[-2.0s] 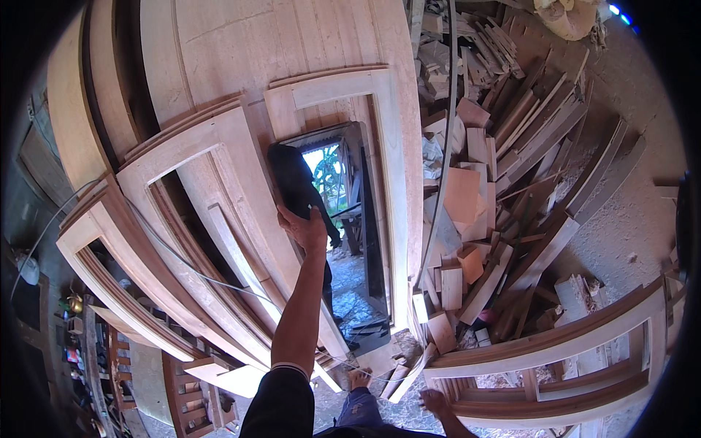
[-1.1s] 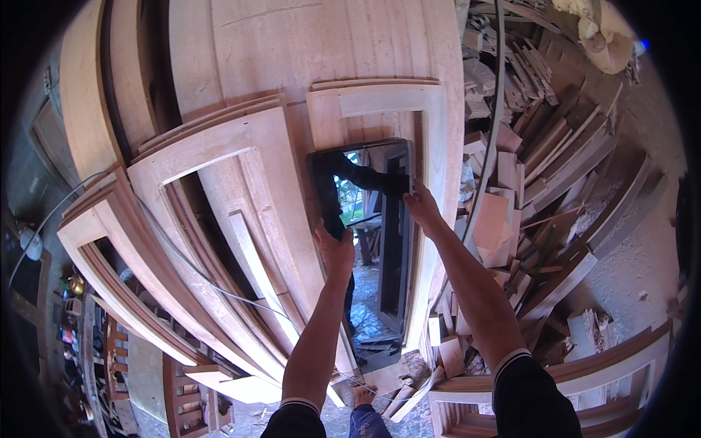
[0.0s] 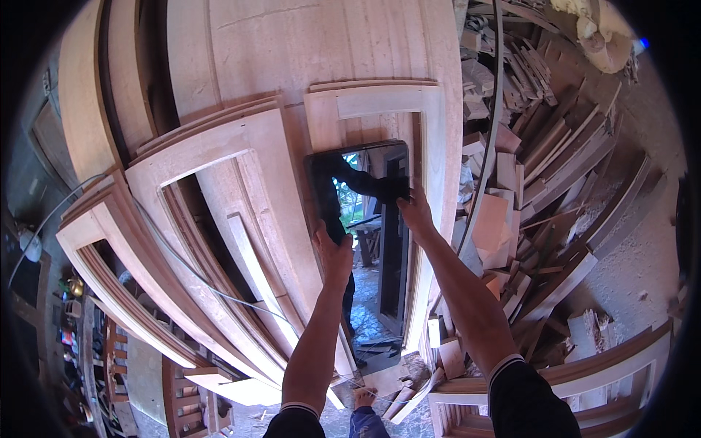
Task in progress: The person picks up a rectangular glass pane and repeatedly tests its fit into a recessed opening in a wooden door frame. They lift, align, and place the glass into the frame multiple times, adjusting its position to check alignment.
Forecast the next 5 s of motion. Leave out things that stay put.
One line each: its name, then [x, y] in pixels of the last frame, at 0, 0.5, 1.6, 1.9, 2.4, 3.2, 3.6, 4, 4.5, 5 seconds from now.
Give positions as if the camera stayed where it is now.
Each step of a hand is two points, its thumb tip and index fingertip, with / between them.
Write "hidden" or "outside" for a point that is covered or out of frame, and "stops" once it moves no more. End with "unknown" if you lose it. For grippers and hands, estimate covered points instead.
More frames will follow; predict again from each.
dark tinted rectangular glass pane: [367, 241] [367, 244] [376, 267] [395, 280] [431, 321] [484, 361] [512, 375] outside hidden hidden
left hand: [348, 237]/[320, 222] [353, 237]/[320, 221] [337, 257]/[323, 247] [354, 281]/[353, 283] [379, 346]/[379, 340] [442, 392]/[426, 388] outside/[457, 436] unknown
right hand: [400, 200]/[410, 181] [397, 202]/[403, 186] [429, 200]/[422, 212] [461, 229]/[445, 240] [499, 293]/[479, 283] [509, 311]/[562, 309] [588, 311]/[611, 289] [626, 392]/[645, 317] unknown

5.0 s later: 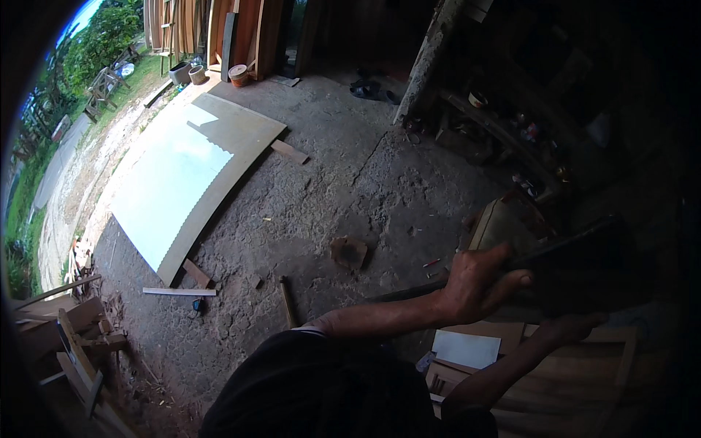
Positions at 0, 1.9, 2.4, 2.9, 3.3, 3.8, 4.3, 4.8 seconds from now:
dark tinted rectangular glass pane: [531, 287] outside outside outside outside outside outside [287, 6]
left hand: [524, 279]/[510, 265] outside outside outside outside outside stops

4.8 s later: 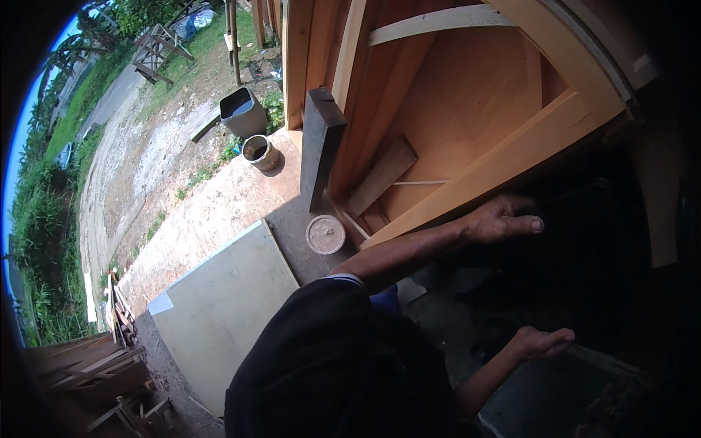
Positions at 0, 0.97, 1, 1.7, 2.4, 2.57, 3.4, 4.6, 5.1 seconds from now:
dark tinted rectangular glass pane: [504, 268] [528, 236] [532, 237] [539, 228] [541, 231] [543, 231] [537, 220] hidden hidden
left hand: [543, 226]/[535, 228] [538, 191]/[526, 173] [539, 189]/[528, 169] [544, 192]/[544, 154] [554, 199]/[541, 151] [552, 203]/[534, 154] [479, 286]/[496, 260] [458, 396]/[457, 392] outside
right hand: [568, 338]/[563, 321] [578, 277]/[566, 274] [580, 275]/[566, 275] [586, 260]/[578, 274] [597, 279]/[587, 294] [595, 291]/[582, 304] [416, 376]/[412, 376] [348, 429]/[346, 426] [349, 436]/[347, 430]

